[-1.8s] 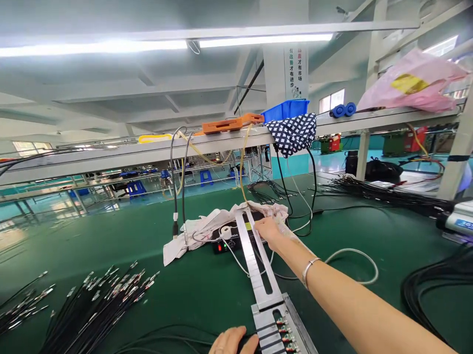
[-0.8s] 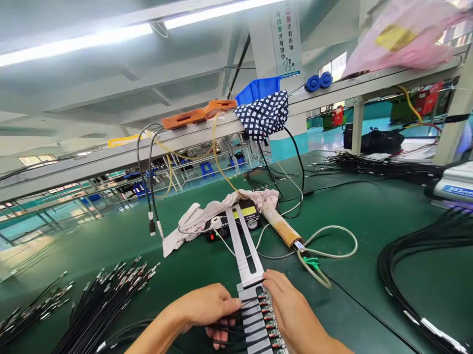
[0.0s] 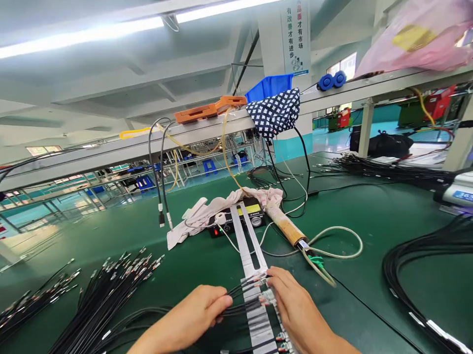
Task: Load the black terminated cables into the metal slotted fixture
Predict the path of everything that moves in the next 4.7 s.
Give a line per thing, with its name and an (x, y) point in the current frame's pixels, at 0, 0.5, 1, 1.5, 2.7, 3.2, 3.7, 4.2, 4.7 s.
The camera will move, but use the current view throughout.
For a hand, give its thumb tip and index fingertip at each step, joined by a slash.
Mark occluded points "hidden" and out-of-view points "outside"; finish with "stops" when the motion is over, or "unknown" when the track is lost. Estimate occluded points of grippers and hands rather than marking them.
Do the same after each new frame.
bundle of black terminated cables: (231, 305) (248, 351) (249, 353) outside outside outside outside outside outside
left hand: (238, 302)/(221, 322) outside outside outside outside outside outside outside outside
right hand: (281, 291)/(264, 288) (282, 289)/(266, 291) (283, 289)/(268, 292) (282, 287)/(268, 294) (322, 340)/(306, 353) unknown

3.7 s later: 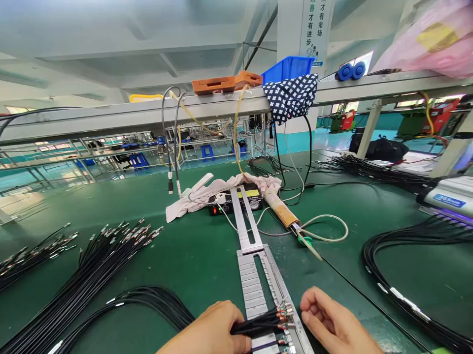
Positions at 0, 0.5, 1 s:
bundle of black terminated cables: (251, 327) (247, 347) outside
left hand: (244, 353)/(240, 353) outside outside

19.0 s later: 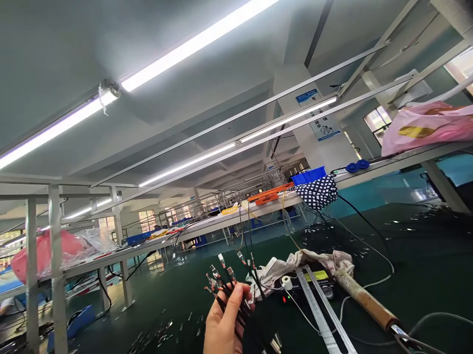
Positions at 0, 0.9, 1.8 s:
bundle of black terminated cables: (235, 300) (245, 300) (255, 300)
left hand: (244, 284)/(241, 286) (272, 295)/(278, 302) (283, 296)/(286, 302)
right hand: (300, 301)/(295, 302) (309, 256)/(302, 262) (288, 327)/(290, 338)

